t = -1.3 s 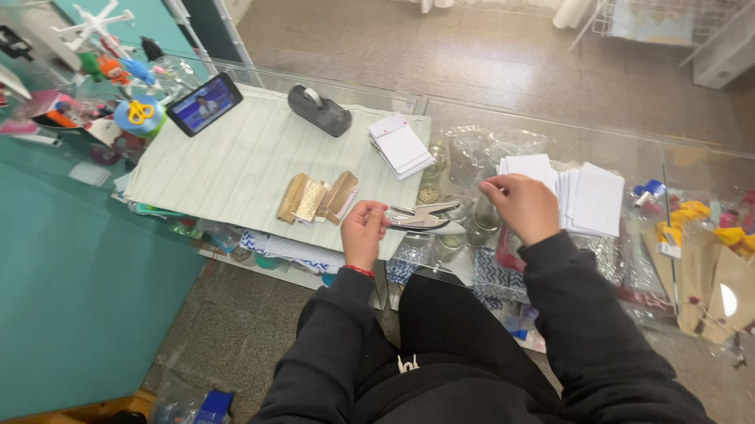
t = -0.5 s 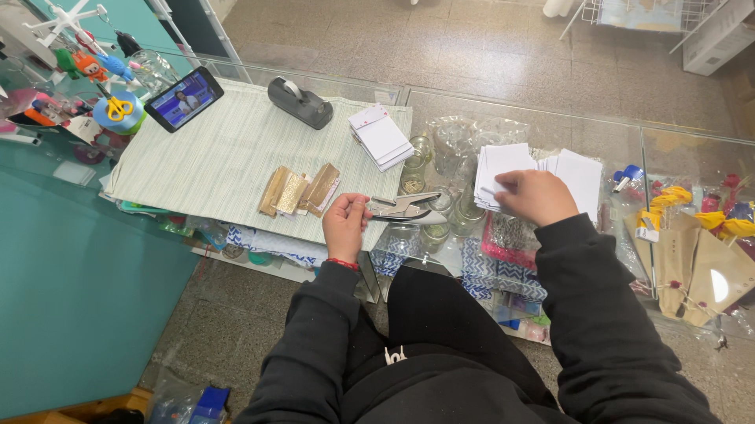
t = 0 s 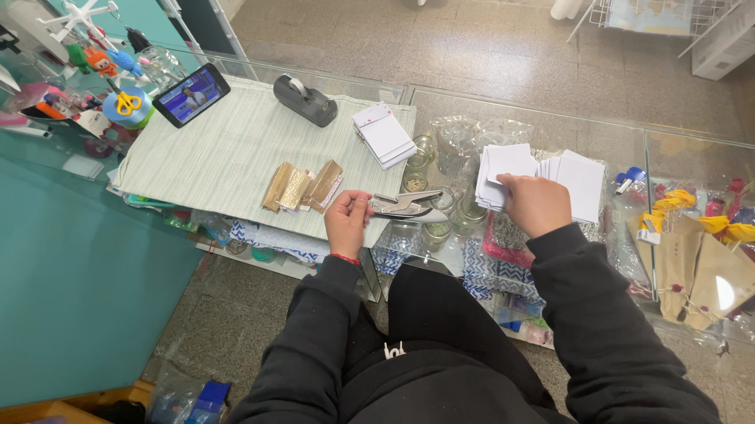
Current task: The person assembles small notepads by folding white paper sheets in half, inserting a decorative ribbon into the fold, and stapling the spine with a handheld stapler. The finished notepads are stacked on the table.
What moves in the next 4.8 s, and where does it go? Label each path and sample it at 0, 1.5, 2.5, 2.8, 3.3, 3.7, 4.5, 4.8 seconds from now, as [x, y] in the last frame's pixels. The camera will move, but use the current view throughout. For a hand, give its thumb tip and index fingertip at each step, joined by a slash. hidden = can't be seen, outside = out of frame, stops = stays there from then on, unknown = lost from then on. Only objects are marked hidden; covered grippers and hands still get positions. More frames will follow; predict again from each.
small stack of white paper sheets: [510, 164] [426, 224] [421, 210] [415, 204] [409, 213] [412, 212] [427, 208] [397, 205]
metal plier stapler: [407, 207] [407, 207] [407, 207] [407, 207] [425, 192] [433, 186] [414, 185] [414, 185]
left hand: [364, 195]/[370, 198] [420, 228]/[421, 217] [414, 212]/[413, 193] [414, 203]/[411, 192] [400, 205]/[394, 193] [404, 204]/[399, 191] [422, 215]/[420, 205] [396, 205]/[389, 192]
right hand: [513, 193]/[500, 182] [486, 208]/[488, 180] [443, 223]/[423, 208] [420, 244]/[407, 223] [434, 222]/[425, 191] [441, 197]/[437, 171] [436, 222]/[459, 178] [408, 211]/[406, 206]

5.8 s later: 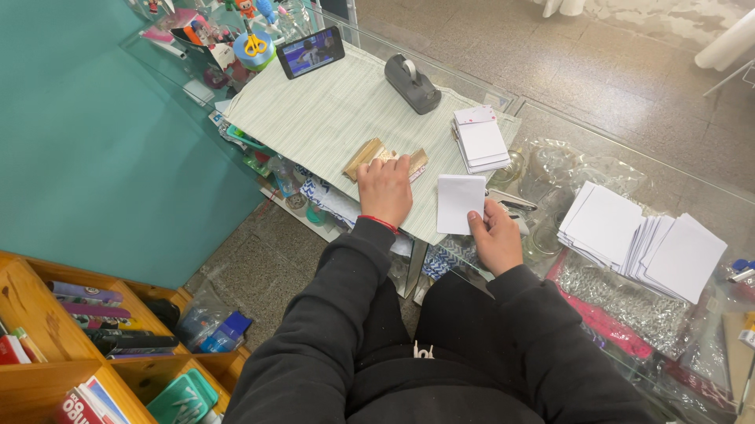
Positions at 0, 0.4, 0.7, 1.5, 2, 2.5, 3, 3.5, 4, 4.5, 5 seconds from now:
small stack of white paper sheets: [460, 204] [460, 203] [460, 209] [459, 216] [461, 219] [461, 222] [461, 222] [462, 225] [469, 230] [483, 182] [469, 183]
shiny gold ribbon strip: [385, 157] [414, 152] [458, 178] [457, 187] [461, 186] [460, 188] [460, 188] [457, 190] [450, 204] [458, 208] [465, 214]
left hand: [402, 178]/[405, 163] [406, 171]/[404, 149] [445, 192]/[451, 173] [450, 191]/[452, 177] [455, 192]/[461, 176] [458, 195]/[461, 183] [457, 195]/[456, 186] [455, 193]/[452, 191] [454, 211]/[448, 207] [464, 202]/[456, 193] [458, 211]/[457, 204]
right hand: [474, 214]/[469, 207] [474, 214]/[470, 207] [473, 215]/[469, 208] [473, 213]/[469, 201] [476, 215]/[470, 201] [476, 216]/[469, 201] [474, 218]/[485, 179] [476, 219]/[479, 185] [481, 213]/[492, 187] [482, 211]/[478, 216] [485, 209]/[481, 215]

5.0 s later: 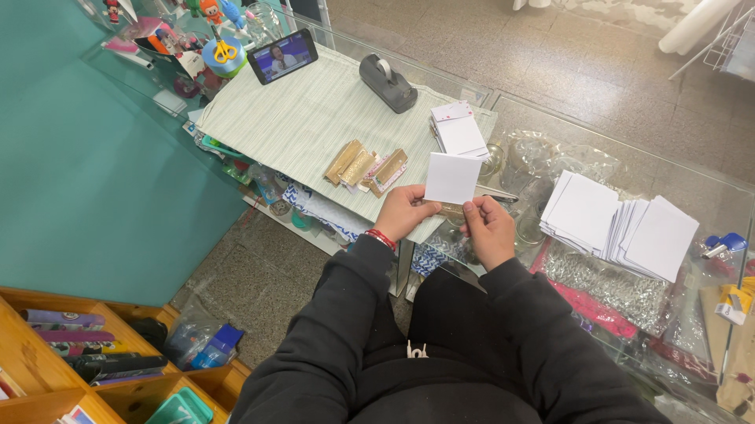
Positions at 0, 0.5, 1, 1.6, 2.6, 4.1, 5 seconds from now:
small stack of white paper sheets: [452, 178] [424, 157] [417, 154] [419, 158] [423, 149] [425, 167] [455, 191]
shiny gold ribbon strip: [449, 208] [438, 185] [434, 181] [440, 184] [442, 175] [425, 200] [423, 198]
metal plier stapler: [490, 196] [490, 196] [456, 197] [447, 206] [452, 191] [455, 210] [459, 205]
left hand: [442, 206]/[441, 199] [429, 188]/[426, 181] [425, 185]/[423, 180] [427, 188]/[425, 179] [427, 192]/[422, 185] [427, 195]/[420, 183] [424, 193]/[419, 170]
right hand: [468, 202]/[465, 208] [460, 213]/[481, 183] [451, 207]/[479, 187] [443, 215]/[460, 192] [446, 195]/[469, 207] [438, 213]/[463, 185] [472, 207]/[486, 170]

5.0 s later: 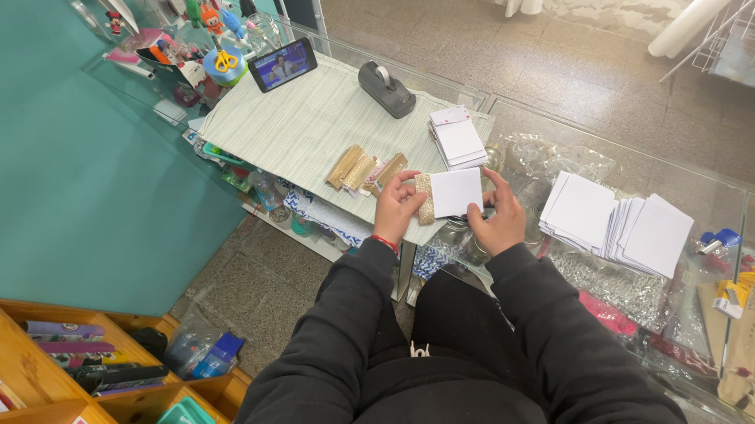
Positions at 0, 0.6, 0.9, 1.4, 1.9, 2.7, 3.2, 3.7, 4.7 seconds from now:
small stack of white paper sheets: [455, 192] [448, 204] [447, 205] [468, 184] [472, 135] [460, 134] stops
shiny gold ribbon strip: [425, 199] [421, 197] [421, 197] [450, 161] [462, 112] [454, 111] stops
left hand: [425, 195]/[419, 172] [422, 189]/[420, 175] [422, 189]/[420, 175] [420, 187]/[419, 175] [423, 194]/[429, 189] [428, 196]/[435, 192] [429, 197]/[435, 192] [484, 221]/[495, 217] [509, 238]/[517, 234]
right hand: [472, 208]/[485, 171] [471, 203]/[474, 189] [470, 206]/[464, 209] [492, 196]/[486, 186] [491, 155]/[489, 139] [472, 164]/[474, 144] [552, 243]/[560, 210] [571, 231]/[567, 221] [572, 233]/[567, 217]

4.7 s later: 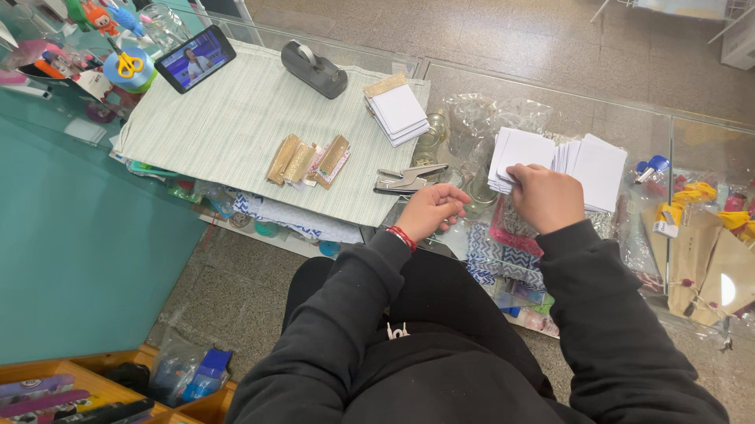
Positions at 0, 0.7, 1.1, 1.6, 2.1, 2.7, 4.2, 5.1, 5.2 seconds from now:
small stack of white paper sheets: [526, 153] [525, 153] [462, 185] [451, 194] stops
left hand: [460, 206]/[467, 200] [458, 203]/[465, 197] [453, 182]/[460, 187] [449, 189]/[440, 181] [450, 190]/[443, 183] stops
right hand: [518, 191]/[512, 175] [520, 188]/[509, 171] [481, 216]/[461, 202] [506, 190]/[505, 165] [511, 184]/[510, 170] [511, 182]/[509, 167] [503, 174]/[509, 169] stops

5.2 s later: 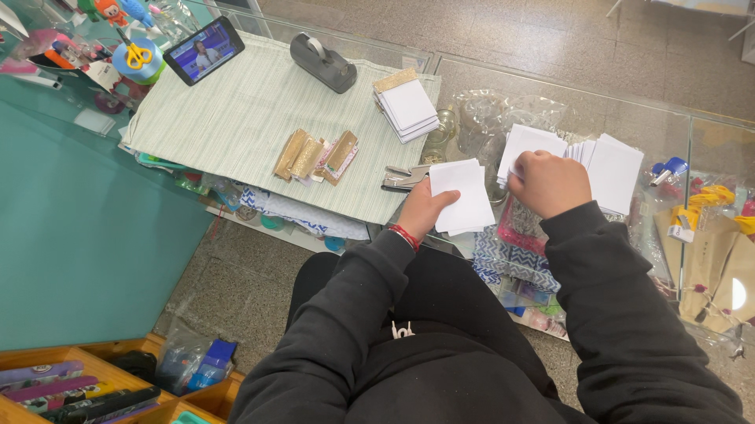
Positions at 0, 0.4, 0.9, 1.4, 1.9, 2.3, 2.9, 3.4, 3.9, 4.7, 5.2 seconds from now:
small stack of white paper sheets: [462, 196] [463, 196] [460, 189] [466, 188] [477, 194] [474, 197] [475, 197] [472, 193] [468, 190] [422, 196] [422, 196]
left hand: [462, 194]/[455, 185] [463, 192]/[450, 176] [460, 183]/[450, 172] [463, 185]/[455, 171] [475, 208]/[474, 183] [469, 210]/[471, 192] [470, 209]/[469, 192] [463, 204]/[467, 189] [443, 206]/[454, 178] [335, 164]/[333, 148] [331, 166]/[332, 149]
right hand: [511, 178]/[523, 170] [536, 173]/[531, 166] [463, 221]/[451, 211] [477, 215]/[511, 164] [478, 217]/[505, 171] [471, 217]/[504, 169] [477, 220]/[508, 171] [480, 201]/[477, 194] [478, 196]/[477, 189] [435, 196]/[433, 191] [437, 197]/[434, 189]

